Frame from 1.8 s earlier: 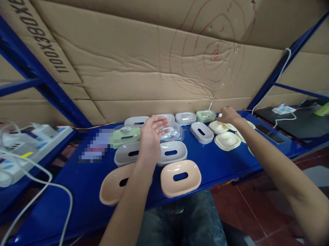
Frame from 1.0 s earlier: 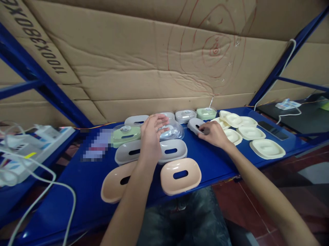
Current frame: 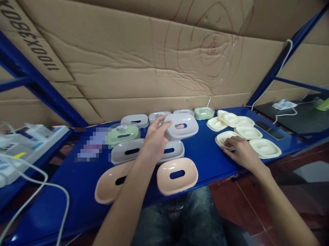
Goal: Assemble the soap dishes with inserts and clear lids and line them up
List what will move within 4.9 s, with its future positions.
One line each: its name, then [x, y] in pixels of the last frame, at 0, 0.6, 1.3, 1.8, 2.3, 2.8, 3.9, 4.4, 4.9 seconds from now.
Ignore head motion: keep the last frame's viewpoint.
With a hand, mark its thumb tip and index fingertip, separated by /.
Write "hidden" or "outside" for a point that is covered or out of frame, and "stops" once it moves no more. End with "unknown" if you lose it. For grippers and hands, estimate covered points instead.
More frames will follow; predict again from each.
gray slotted soap dish: [181, 126] [180, 119] [178, 118] [184, 125] [158, 110] [149, 113] [171, 125] [171, 128] [172, 128]
cream soap dish tray: [227, 139] [192, 132] [183, 128] [186, 128] [161, 112] [152, 115] [176, 132] stops
clear lid with sticker: [167, 129] [167, 129] [167, 129] [167, 129] [167, 129] [165, 129] [173, 118] [174, 121] [173, 121]
left hand: [173, 121]/[170, 115] [174, 123]/[173, 111] [177, 123]/[171, 115] [182, 126]/[174, 117] [160, 114]/[154, 108] [137, 111]/[139, 104] [158, 112]/[170, 110] [166, 113]/[172, 114] [168, 117]/[171, 115]
right hand: [221, 146]/[226, 148] [185, 142]/[186, 142] [203, 121]/[205, 111] [194, 122]/[195, 119] [188, 124]/[187, 118] [163, 137]/[162, 120] [185, 126]/[179, 109] [184, 130]/[178, 112] [183, 125]/[176, 109]

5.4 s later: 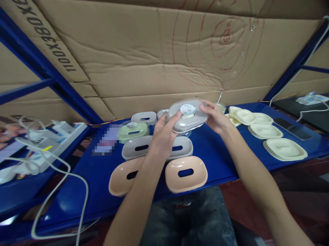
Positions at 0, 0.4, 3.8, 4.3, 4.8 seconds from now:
gray slotted soap dish: [188, 117] [208, 119] [199, 124] stops
cream soap dish tray: [189, 125] [208, 121] [196, 126] stops
clear lid with sticker: [188, 112] [207, 116] [196, 121] stops
left hand: [180, 110]/[178, 110] [166, 110]/[170, 112] [169, 112]/[170, 115] stops
right hand: [200, 105]/[195, 104] [208, 104]/[212, 109] unknown

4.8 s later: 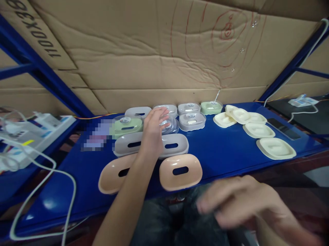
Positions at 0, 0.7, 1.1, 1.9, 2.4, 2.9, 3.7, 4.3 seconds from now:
peach slotted soap dish: [180, 172] [213, 133] [192, 122] [191, 113] [183, 111] [188, 119] [188, 113] [191, 114]
cream soap dish tray: [239, 115] [239, 115] [236, 116] [195, 123] [184, 110] [190, 108] [187, 116] [192, 116]
left hand: [164, 108]/[166, 110] [186, 111]/[187, 116] [189, 122]/[187, 115] [183, 113]/[184, 104] [178, 111]/[173, 103] [184, 114]/[173, 106] [188, 120]/[180, 110] [191, 118]/[184, 108]

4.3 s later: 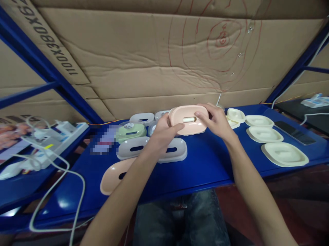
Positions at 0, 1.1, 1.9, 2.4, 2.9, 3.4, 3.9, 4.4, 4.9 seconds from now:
peach slotted soap dish: [189, 120] [185, 122] [186, 121] [185, 119] [184, 121] [171, 112] [162, 112] [177, 121] [171, 116]
cream soap dish tray: [188, 122] [182, 123] [183, 129] [180, 130] [180, 129] [170, 117] [161, 115] [176, 122] [170, 117]
left hand: [187, 124]/[182, 114] [184, 122]/[182, 114] [171, 116]/[180, 111] [170, 119]/[178, 112] [169, 118]/[179, 114] [163, 116]/[165, 106] [160, 113]/[157, 104] [173, 116]/[169, 112] [165, 113]/[163, 106]
right hand: [195, 112]/[193, 108] [196, 113]/[192, 109] [194, 119]/[187, 107] [184, 129]/[183, 116] [182, 137]/[180, 114] [198, 109]/[195, 103] [186, 116]/[180, 113] [188, 114]/[184, 108] [193, 109]/[186, 109]

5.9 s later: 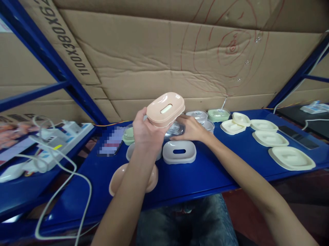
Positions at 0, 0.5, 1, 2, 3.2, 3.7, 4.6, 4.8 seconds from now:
peach slotted soap dish: [166, 109] [165, 108] [165, 109] [189, 124] [189, 121] [190, 120] [226, 122] [224, 124]
cream soap dish tray: [166, 111] [166, 111] [166, 112] [188, 127] [188, 127] [190, 126] [227, 129] [224, 130]
clear lid with sticker: [174, 128] [175, 128] [180, 124] [190, 118] [190, 120] [194, 120] [226, 119] [223, 121]
left hand: [148, 107]/[157, 102] [149, 107]/[156, 100] [152, 107]/[154, 99] [170, 112]/[183, 112] [184, 114]/[182, 113] [193, 118]/[185, 109] [191, 143]/[187, 132] [189, 144]/[185, 131]
right hand: [171, 139]/[169, 122] [170, 138]/[171, 121] [172, 132]/[176, 115] [193, 132]/[190, 109] [193, 113]/[187, 110] [203, 116]/[195, 106] [233, 112]/[237, 115] [229, 115]/[234, 118]

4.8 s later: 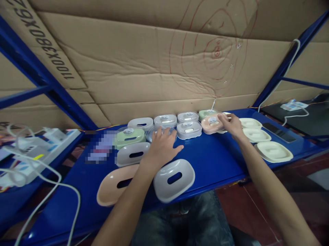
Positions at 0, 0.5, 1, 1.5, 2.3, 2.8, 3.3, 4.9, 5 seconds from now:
gray slotted soap dish: [174, 180] [174, 180] [174, 180] [174, 180] [174, 180] [188, 159] [199, 144] [197, 130] [198, 132]
cream soap dish tray: [228, 117] [228, 117] [228, 117] [228, 117] [228, 117] [228, 117] [228, 117] [201, 136] [200, 134]
left hand: [181, 145]/[176, 133] [180, 147]/[176, 134] [180, 147]/[177, 135] [180, 146]/[176, 135] [175, 147]/[173, 132] [181, 137]/[175, 128] [196, 132]/[191, 124] [188, 133]/[192, 127] [189, 133]/[194, 129]
right hand: [218, 115]/[222, 118] [219, 122]/[223, 123] [219, 116]/[221, 120] [211, 121]/[217, 117] [202, 145]/[201, 131] [191, 174]/[185, 157] [200, 155]/[196, 141] [200, 147]/[197, 147] [197, 149]/[193, 149]

